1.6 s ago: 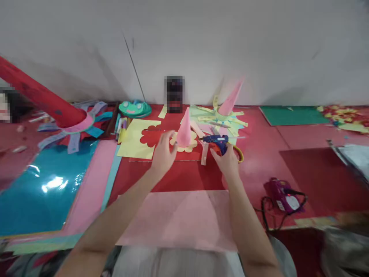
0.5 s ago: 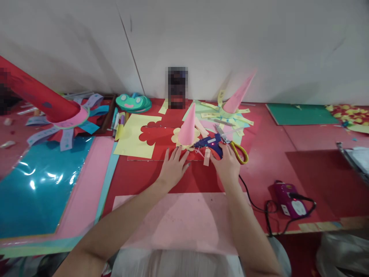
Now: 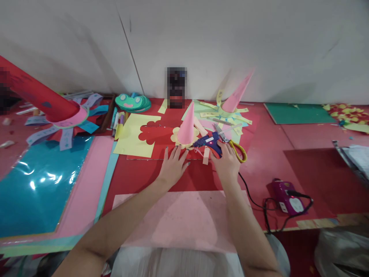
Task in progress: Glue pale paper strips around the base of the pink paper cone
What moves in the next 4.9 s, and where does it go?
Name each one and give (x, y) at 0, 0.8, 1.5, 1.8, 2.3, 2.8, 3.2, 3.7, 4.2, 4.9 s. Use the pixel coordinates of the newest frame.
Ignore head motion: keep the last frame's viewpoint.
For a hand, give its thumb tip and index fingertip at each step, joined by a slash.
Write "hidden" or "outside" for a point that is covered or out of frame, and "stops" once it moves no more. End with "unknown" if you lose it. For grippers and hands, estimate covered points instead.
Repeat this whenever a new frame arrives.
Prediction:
blue hot glue gun: (210, 142) (220, 142) (217, 137) (217, 136) (217, 138) (224, 139) (250, 142) (254, 148) stops
right hand: (213, 150)/(216, 142) (217, 149)/(225, 144) (221, 149)/(223, 139) (221, 148)/(223, 139) (221, 149)/(223, 140) (221, 147)/(229, 143) (246, 146)/(251, 148) (213, 145)/(210, 145) (239, 141)/(237, 136) (205, 150)/(211, 150)

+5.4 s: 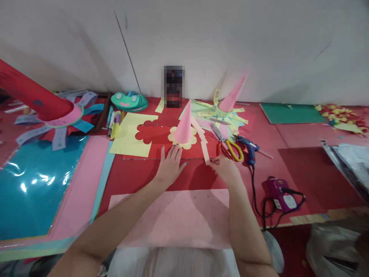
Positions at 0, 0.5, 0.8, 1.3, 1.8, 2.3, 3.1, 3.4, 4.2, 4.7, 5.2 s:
pale peach paper strip: (205, 152) (206, 148) (194, 154) (193, 156) (192, 156) (191, 155) (190, 157) stops
right hand: (207, 161)/(212, 165) (205, 157)/(210, 159) (195, 162)/(201, 160) (194, 164)/(201, 161) (195, 163)/(201, 162) (190, 153)/(187, 147) (196, 159)/(195, 160) (199, 154)/(196, 154) (191, 153)/(188, 145) stops

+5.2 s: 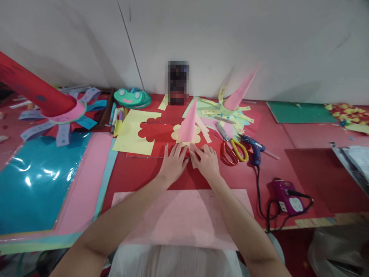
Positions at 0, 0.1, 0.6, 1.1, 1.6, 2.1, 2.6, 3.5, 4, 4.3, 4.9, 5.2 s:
left hand: (186, 157)/(186, 146) (186, 157)/(186, 146) (188, 160)/(186, 146) (185, 159)/(188, 148) (186, 159)/(189, 148) (185, 159)/(183, 145) (183, 160)/(184, 146) (184, 159)/(184, 146) (184, 159)/(184, 145) (185, 159)/(184, 146) (184, 159)/(185, 145) (184, 149)/(183, 136)
right hand: (192, 152)/(191, 144) (194, 151)/(193, 143) (199, 157)/(206, 165) (194, 166)/(203, 166) (198, 166)/(204, 168) (188, 157)/(187, 144) (186, 158)/(186, 145) (188, 156)/(189, 144) (185, 158)/(186, 144) (187, 156)/(190, 142) (189, 155)/(190, 141) (214, 144)/(212, 134)

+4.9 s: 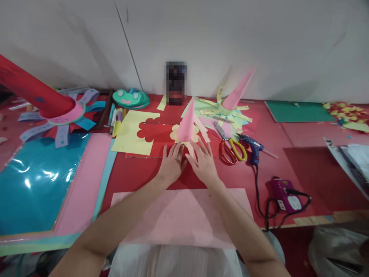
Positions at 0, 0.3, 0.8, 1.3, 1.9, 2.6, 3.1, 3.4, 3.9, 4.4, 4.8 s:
pale peach paper strip: (191, 152) (191, 152) (187, 155) (172, 155) hidden hidden hidden hidden hidden hidden hidden
pale peach paper strip: hidden hidden hidden hidden hidden (206, 119) (216, 116) (211, 132) (206, 151) (188, 160) (187, 158)
left hand: (183, 159)/(184, 145) (183, 149)/(182, 136) (196, 115)/(185, 104) (198, 127)/(190, 102) (172, 138)/(171, 130) (172, 139)/(174, 132) (172, 139)/(175, 133) (174, 139)/(179, 139) (178, 140)/(177, 140) (187, 148)/(181, 147) (180, 142)/(179, 143)
right hand: (187, 155)/(188, 141) (212, 143)/(211, 134) (215, 142)/(212, 134) (214, 142)/(210, 140) (199, 117)/(197, 121) (202, 108)/(202, 108) (221, 102)/(222, 107) (220, 130)/(222, 134) (217, 143)/(211, 149) (196, 153)/(195, 153) (190, 158)/(191, 164)

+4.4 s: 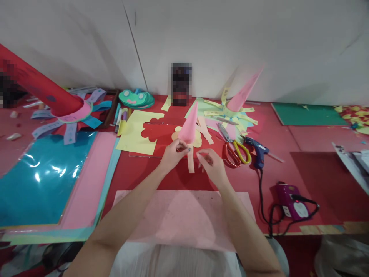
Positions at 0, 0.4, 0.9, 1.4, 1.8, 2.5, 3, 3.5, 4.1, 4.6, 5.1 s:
pale peach paper strip: (191, 161) (190, 159) (189, 159) (189, 159) (189, 159) (189, 159) (189, 159) (189, 156) (191, 152) (191, 153) (192, 160)
left hand: (189, 149)/(184, 148) (183, 143)/(182, 144) (175, 141)/(177, 140) (178, 143)/(180, 143) (183, 152)/(188, 148) (183, 153)/(184, 148) (184, 153)/(187, 147) (181, 152)/(185, 147) (180, 150)/(185, 146) stops
right hand: (199, 155)/(198, 154) (193, 158)/(193, 165) (191, 158)/(193, 166) (201, 150)/(199, 151) (199, 150)/(193, 145) (200, 150)/(194, 147) (201, 153)/(200, 154) (184, 170)/(187, 168) (194, 166)/(189, 160) (195, 168)/(189, 161) (198, 155)/(197, 149)

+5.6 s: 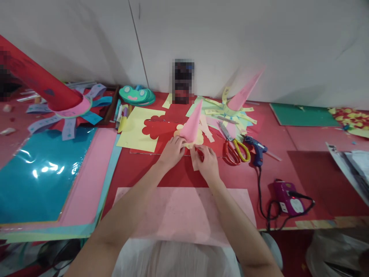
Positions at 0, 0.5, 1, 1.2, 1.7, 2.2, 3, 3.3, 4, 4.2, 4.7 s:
left hand: (182, 147)/(186, 144) (182, 147)/(187, 145) (181, 147)/(186, 145) (182, 147)/(186, 145) (182, 147)/(186, 145) (182, 147)/(186, 145) (177, 137)/(179, 136) (165, 128)/(159, 130) (166, 127)/(166, 132) (174, 135)/(176, 135) (184, 135)/(186, 121)
right hand: (196, 151)/(195, 148) (195, 151)/(194, 149) (196, 151)/(195, 148) (194, 155)/(190, 148) (192, 156)/(189, 147) (193, 155)/(189, 146) (208, 148)/(206, 143) (229, 142)/(218, 149) (222, 143)/(216, 154) (212, 144)/(208, 152) (201, 143)/(199, 143)

